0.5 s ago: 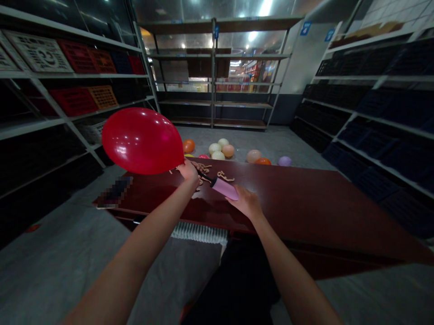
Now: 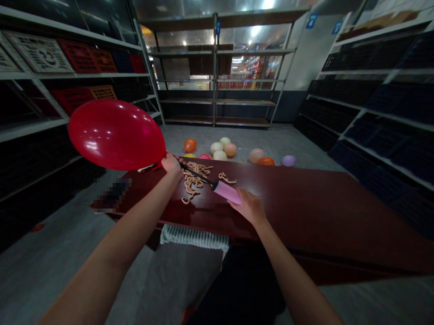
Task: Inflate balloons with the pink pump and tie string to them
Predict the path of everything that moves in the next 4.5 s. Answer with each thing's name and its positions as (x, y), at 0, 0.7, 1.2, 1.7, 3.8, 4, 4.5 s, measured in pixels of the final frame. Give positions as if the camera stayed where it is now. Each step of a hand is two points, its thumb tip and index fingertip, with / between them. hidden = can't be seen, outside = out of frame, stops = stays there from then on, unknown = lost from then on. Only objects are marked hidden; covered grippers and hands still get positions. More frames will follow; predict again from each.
plain red balloon: (117, 135) (165, 125) (126, 160) (119, 143) (262, 134) (246, 133) (263, 136)
left hand: (170, 151)/(173, 156) (207, 159)/(209, 166) (174, 161)/(177, 168) (177, 153)/(181, 161) unknown
right hand: (231, 198)/(235, 191) (233, 197)/(238, 190) (229, 203)/(233, 194) (233, 198)/(235, 190) (238, 167)/(232, 161) (239, 164)/(235, 164) (245, 157)/(244, 159)

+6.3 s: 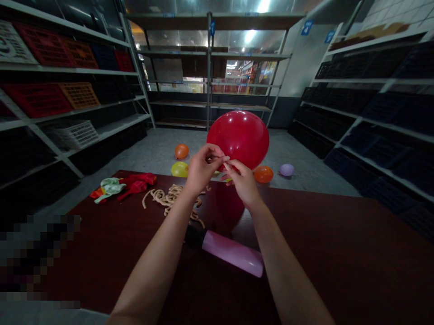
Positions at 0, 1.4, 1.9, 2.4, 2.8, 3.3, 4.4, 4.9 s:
plain red balloon: (239, 139) (260, 148) (232, 144) (225, 143) (233, 154) (220, 159) (222, 136) (233, 153)
piece of beige string: (223, 166) (233, 168) (230, 156) (236, 154) (232, 154) (229, 163) (226, 167) (238, 165)
left hand: (227, 157)/(222, 153) (231, 169)/(232, 168) (228, 167)/(231, 155) (233, 162)/(241, 157) (231, 161)/(236, 160) (224, 160)/(228, 160) (230, 155)/(231, 154) (233, 163)/(237, 162)
right hand: (225, 164)/(221, 164) (240, 157)/(236, 160) (224, 162)/(222, 162) (232, 160)/(229, 151) (237, 157)/(223, 152) (238, 157)/(237, 161) (223, 166)/(224, 168) (246, 160)/(253, 167)

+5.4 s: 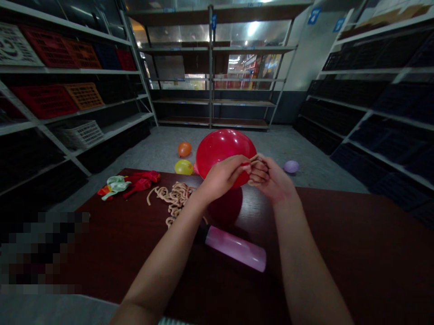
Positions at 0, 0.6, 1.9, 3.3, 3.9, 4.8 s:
plain red balloon: (226, 153) (230, 151) (243, 150) (233, 132) (236, 134) (239, 131)
piece of beige string: (253, 162) (244, 169) (237, 157) (232, 150) (230, 149) (233, 156)
left hand: (247, 167)/(250, 170) (238, 159)/(235, 163) (236, 156)/(237, 152) (237, 155)/(241, 153) (234, 155)/(236, 156) (233, 162)/(234, 156)
right hand: (252, 155)/(263, 165) (244, 159)/(246, 166) (231, 166)/(228, 168) (240, 153)/(239, 158) (239, 156)/(239, 157) (237, 160)/(236, 161)

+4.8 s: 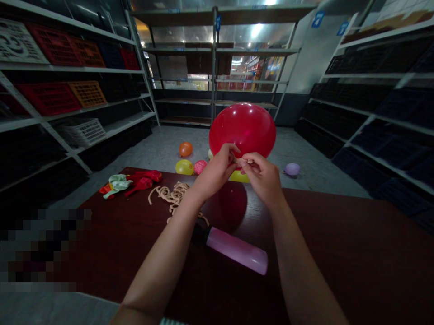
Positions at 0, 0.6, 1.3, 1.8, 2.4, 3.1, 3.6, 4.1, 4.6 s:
plain red balloon: (243, 133) (239, 132) (235, 122) (243, 138) (253, 134) (248, 127) (251, 120) (245, 126) (257, 119)
piece of beige string: (236, 158) (236, 159) (232, 156) (226, 155) (233, 153) (222, 157) (213, 159) (225, 155) (237, 154)
left hand: (236, 164)/(237, 158) (239, 165)/(237, 164) (235, 155)/(233, 156) (222, 138)/(220, 151) (235, 147)/(235, 146) (219, 138)/(225, 142) (200, 139)/(208, 138) (216, 138)/(220, 145) (235, 144)/(235, 146)
right hand: (240, 162)/(239, 162) (241, 163)/(240, 163) (236, 160)/(235, 164) (228, 163)/(228, 169) (237, 157)/(236, 164) (228, 164)/(225, 171) (222, 171)/(219, 175) (233, 163)/(231, 169) (243, 167)/(240, 160)

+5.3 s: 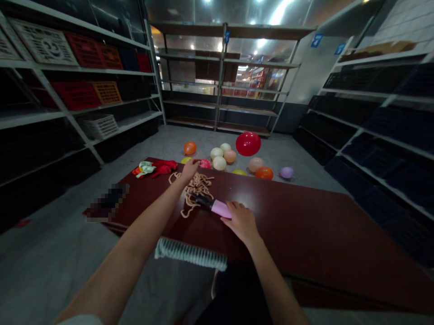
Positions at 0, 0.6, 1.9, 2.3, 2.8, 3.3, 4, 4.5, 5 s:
pink hand pump: (220, 209) (228, 217) (231, 223) (247, 236) (247, 235) (249, 235) (247, 238) (234, 231) (230, 220)
red balloon with printed pattern: hidden hidden (183, 184) (211, 188) (217, 179) (216, 179) (215, 178) (207, 181) (168, 162)
left hand: (200, 162)/(203, 161) (184, 203)/(188, 195) (172, 182)/(175, 181) (206, 180)/(210, 180) (217, 173)/(222, 174) unknown
right hand: (224, 217)/(226, 203) (227, 209)/(227, 210) (236, 212)/(230, 217) (247, 222)/(239, 229) (247, 222)/(236, 229) (247, 221)/(237, 228) (245, 226)/(235, 223) (224, 234)/(228, 218) (231, 227)/(235, 213)

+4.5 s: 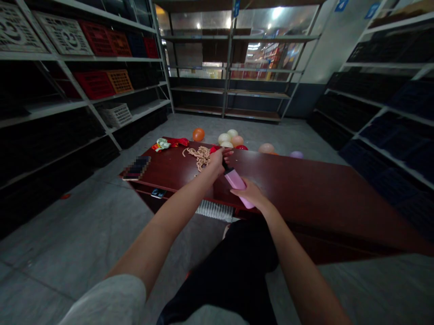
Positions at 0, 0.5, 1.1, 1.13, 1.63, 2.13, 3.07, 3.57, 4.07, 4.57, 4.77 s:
pink hand pump: (237, 185) (235, 179) (241, 173) (242, 174) (238, 174) (232, 178) (239, 173) (231, 178) (238, 172) (239, 172) (234, 174)
red balloon with printed pattern: (216, 149) (182, 133) (199, 126) (202, 127) (204, 140) (174, 134) (205, 138) (192, 128) (177, 117) (208, 131) (197, 138)
left hand: (227, 148)/(229, 149) (203, 138)/(201, 138) (211, 124)/(215, 139) (214, 126)/(217, 140) (217, 141)/(220, 150) (188, 132)/(190, 142) (217, 141)/(220, 151) unknown
right hand: (230, 191)/(233, 181) (235, 187)/(240, 177) (241, 180)/(246, 173) (241, 180)/(247, 173) (239, 180)/(245, 172) (236, 184)/(240, 175) (240, 180)/(245, 173) (235, 185)/(237, 175) (239, 179)/(244, 172) (239, 178)/(246, 171) (236, 181)/(241, 172)

